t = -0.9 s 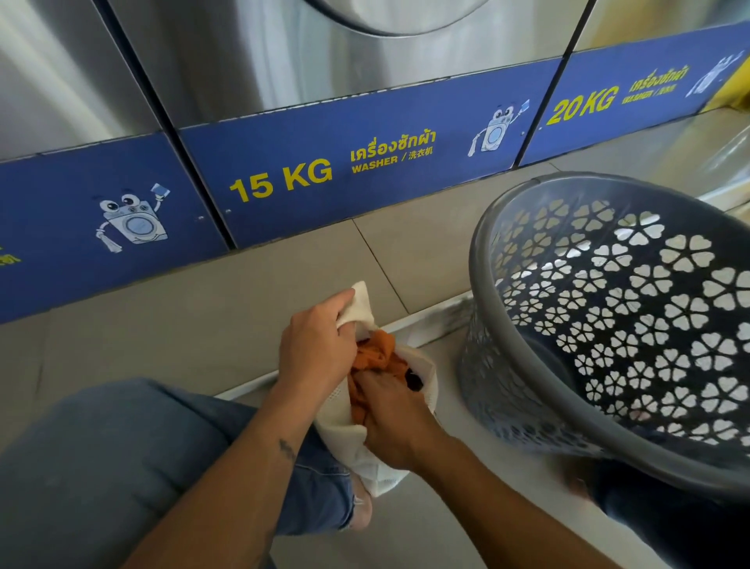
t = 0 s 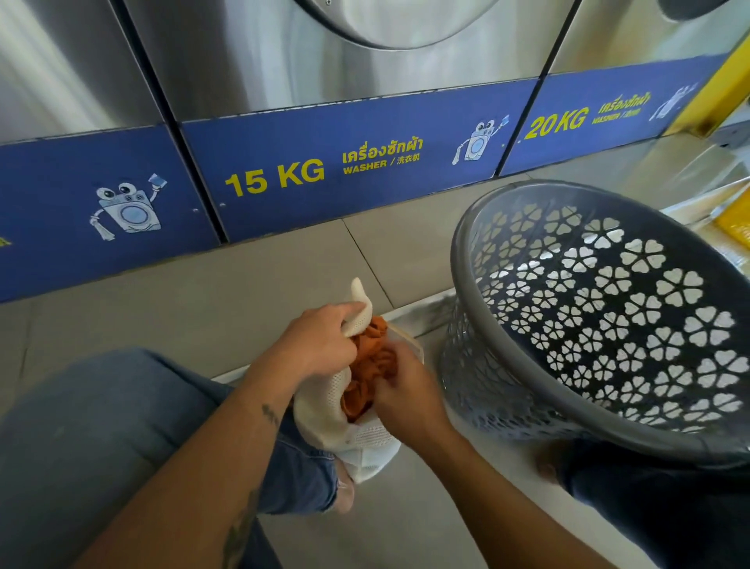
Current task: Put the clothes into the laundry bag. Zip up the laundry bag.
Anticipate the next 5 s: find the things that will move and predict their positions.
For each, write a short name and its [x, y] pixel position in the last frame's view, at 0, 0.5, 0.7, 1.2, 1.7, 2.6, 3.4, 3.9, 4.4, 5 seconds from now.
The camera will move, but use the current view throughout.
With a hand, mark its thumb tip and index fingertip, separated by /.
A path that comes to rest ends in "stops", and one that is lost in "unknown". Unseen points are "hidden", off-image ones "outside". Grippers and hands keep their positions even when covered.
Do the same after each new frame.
orange clothes: [368, 368] [358, 357] [357, 352] [359, 365] [361, 382] [366, 395] hidden hidden hidden hidden
left hand: [353, 344]/[366, 296] [327, 321]/[336, 283] [336, 315]/[339, 286] [327, 300]/[326, 293] [334, 334]/[328, 286] [346, 333]/[354, 330] [364, 345]/[389, 332] [370, 354]/[376, 359] [381, 365]/[391, 358] [388, 390]/[399, 393]
right hand: [375, 375]/[367, 345] [369, 363]/[366, 347] [340, 402]/[351, 332] [354, 357]/[346, 348] [361, 330]/[349, 329] [392, 355]/[384, 359] [414, 390]/[407, 391] [407, 417]/[398, 419] [399, 417]/[395, 414] [390, 432]/[390, 420]

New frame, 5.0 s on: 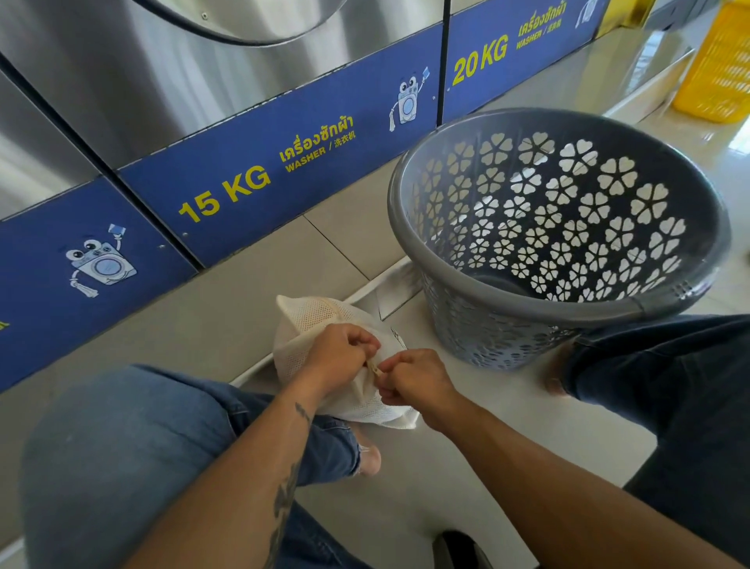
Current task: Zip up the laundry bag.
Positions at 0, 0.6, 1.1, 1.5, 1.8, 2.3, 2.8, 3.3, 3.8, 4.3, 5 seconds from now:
white mesh laundry bag: [346, 366] [343, 364] [339, 365] [337, 363] [336, 363] [336, 362] [337, 360] [348, 360] [346, 359] [358, 366] [363, 362]
left hand: [371, 350]/[381, 348] [381, 349]/[384, 344] [370, 350]/[376, 345] [367, 349]/[374, 346] [364, 350]/[371, 345] [364, 351]/[373, 349] [358, 351]/[371, 344] [350, 338]/[359, 330] [355, 324]/[365, 314] [327, 365]/[323, 331] [315, 358]/[314, 330]
right hand: [381, 385]/[379, 375] [380, 380]/[383, 369] [378, 377]/[370, 363] [370, 388]/[366, 361] [365, 392]/[365, 363] [359, 400]/[360, 353] [361, 394]/[363, 371] [361, 376]/[361, 357] [371, 366]/[369, 344] [376, 360]/[393, 323] [386, 351]/[388, 325]

